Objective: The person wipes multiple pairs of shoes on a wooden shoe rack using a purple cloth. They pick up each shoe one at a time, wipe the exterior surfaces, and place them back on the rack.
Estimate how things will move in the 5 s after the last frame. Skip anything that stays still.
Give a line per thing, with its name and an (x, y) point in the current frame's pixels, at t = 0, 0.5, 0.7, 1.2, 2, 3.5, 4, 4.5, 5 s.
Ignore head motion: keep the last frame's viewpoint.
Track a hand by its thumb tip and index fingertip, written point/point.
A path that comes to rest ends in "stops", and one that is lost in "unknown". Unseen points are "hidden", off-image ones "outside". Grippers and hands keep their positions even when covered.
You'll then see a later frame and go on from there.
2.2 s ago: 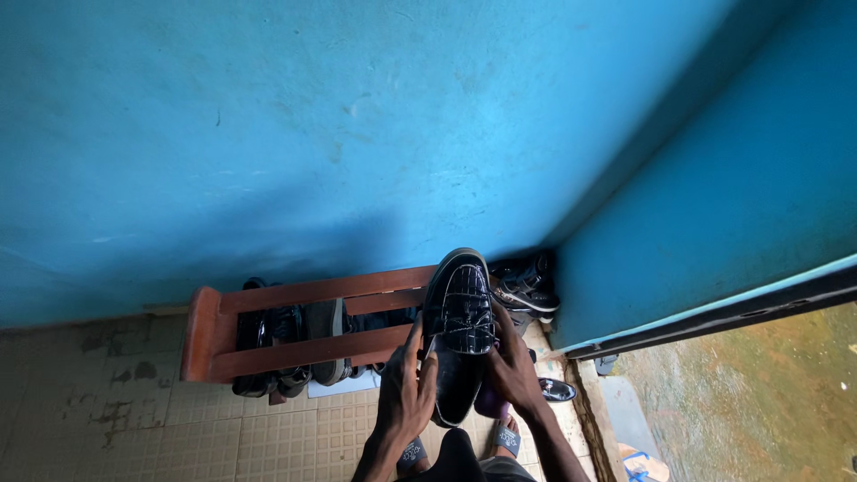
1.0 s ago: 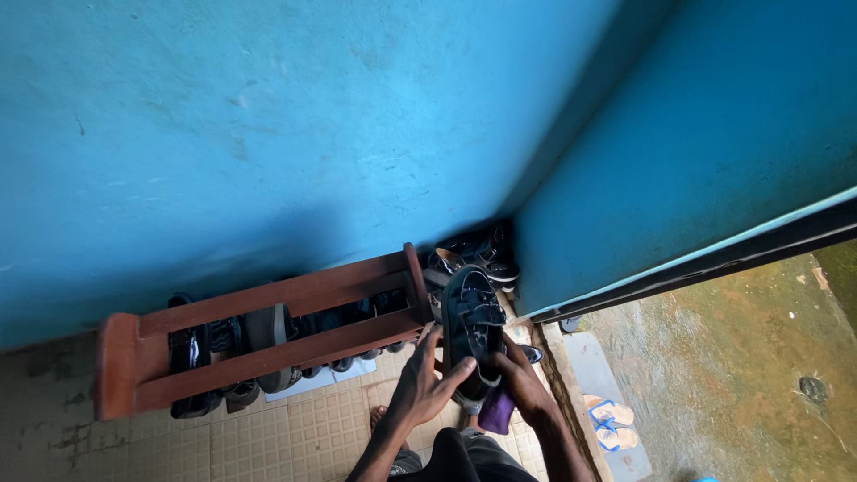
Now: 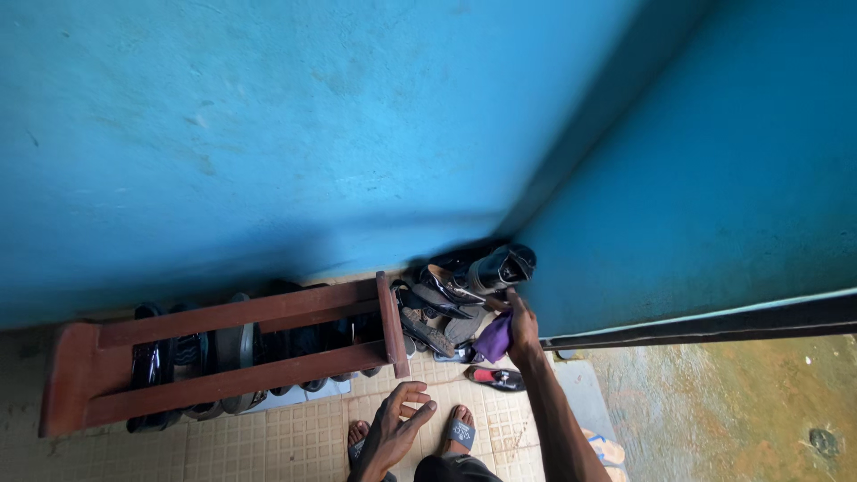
glossy black thick-soled loafer: (501, 269) (445, 264) stops
glossy black thick-soled loafer: (238, 351) (238, 351) (238, 351) (238, 351) (235, 359) (287, 392) (278, 400) (256, 384) (409, 346)
purple cloth: (494, 339) (443, 413) (415, 422) (249, 478) outside outside (289, 475) outside (385, 430)
left hand: (433, 404)/(424, 390) (403, 404)/(396, 389) (356, 401)/(353, 390) (230, 430)/(231, 424) (230, 409)/(230, 416) (180, 468)/(203, 445) outside/(216, 432) (176, 466)/(211, 404) outside/(341, 415)
right hand: (513, 291)/(503, 292) (439, 368)/(437, 364) (413, 367)/(408, 366) (221, 440)/(225, 427) (275, 458)/(286, 447) (279, 404)/(278, 386) (299, 393)/(296, 386) outside/(261, 425) (408, 383)/(405, 364)

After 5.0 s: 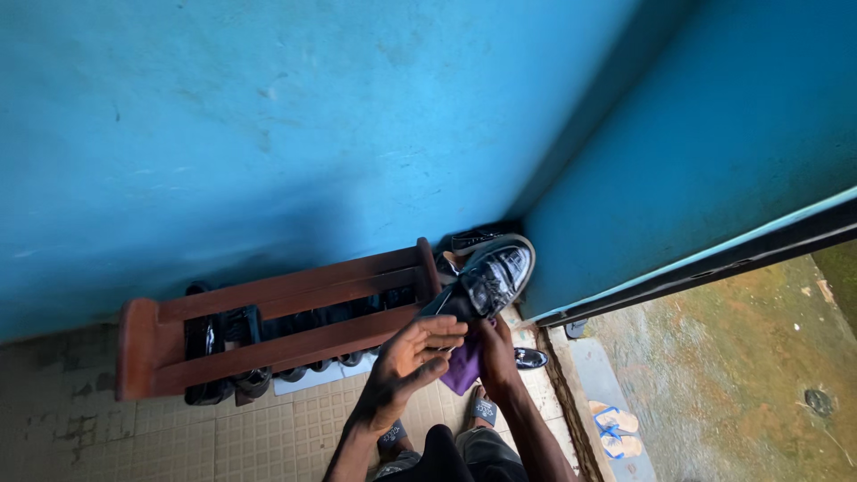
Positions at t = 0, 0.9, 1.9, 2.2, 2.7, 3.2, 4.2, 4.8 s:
glossy black thick-soled loafer: (482, 285) (514, 234) hidden hidden (461, 324) stops
black patterned buckle loafer: (202, 340) (202, 340) (202, 340) (202, 340) (202, 340) (191, 375) (205, 388) (413, 314)
purple cloth: (463, 364) (501, 294) (454, 336) (398, 376) (331, 426) (339, 433) (325, 421) (425, 400)
left hand: (445, 367)/(452, 325) (441, 325)/(438, 308) (357, 354)/(361, 344) (324, 366)/(324, 360) (249, 401)/(229, 394) (215, 410)/(183, 405) (205, 473)/(194, 456) (365, 361)/(327, 321)
right hand: (482, 320)/(472, 309) (514, 262)/(502, 263) (464, 293)/(460, 283) (387, 337)/(387, 314) (307, 384)/(309, 372) (311, 394)/(317, 385) (282, 371)/(277, 390) (419, 344)/(412, 326)

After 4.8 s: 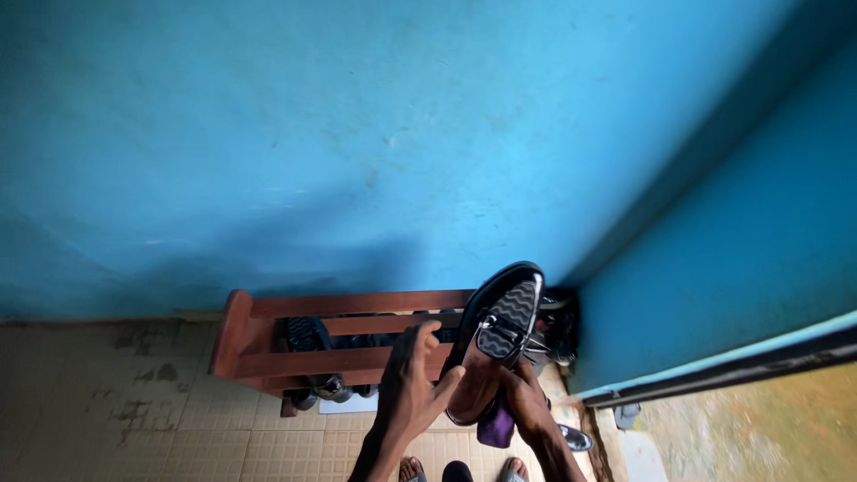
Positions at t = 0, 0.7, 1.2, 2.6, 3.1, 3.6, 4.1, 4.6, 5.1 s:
black patterned buckle loafer: (493, 340) (497, 359) (505, 350) (550, 395) (579, 300) (545, 310) stops
black patterned buckle loafer: (312, 345) (312, 345) (312, 345) (312, 345) (312, 345) (312, 345) (312, 345) (312, 349) (330, 386)
purple cloth: (497, 424) (511, 428) (512, 421) (557, 433) (567, 346) (539, 398) (454, 399) (418, 431) (419, 429)
left hand: (462, 365)/(432, 323) (493, 367)/(465, 324) (503, 400)/(467, 350) (543, 410)/(522, 387) (524, 403)/(501, 390) (513, 396)/(495, 379) (410, 390)/(405, 400) (348, 391)/(320, 367) (340, 414)/(322, 404)
right hand: (498, 368)/(491, 351) (514, 370)/(532, 338) (525, 366)/(541, 333) (578, 396)/(564, 393) (585, 315)/(571, 316) (550, 353)/(538, 352) (439, 359)/(436, 348) (401, 385)/(401, 381) (404, 384)/(404, 379)

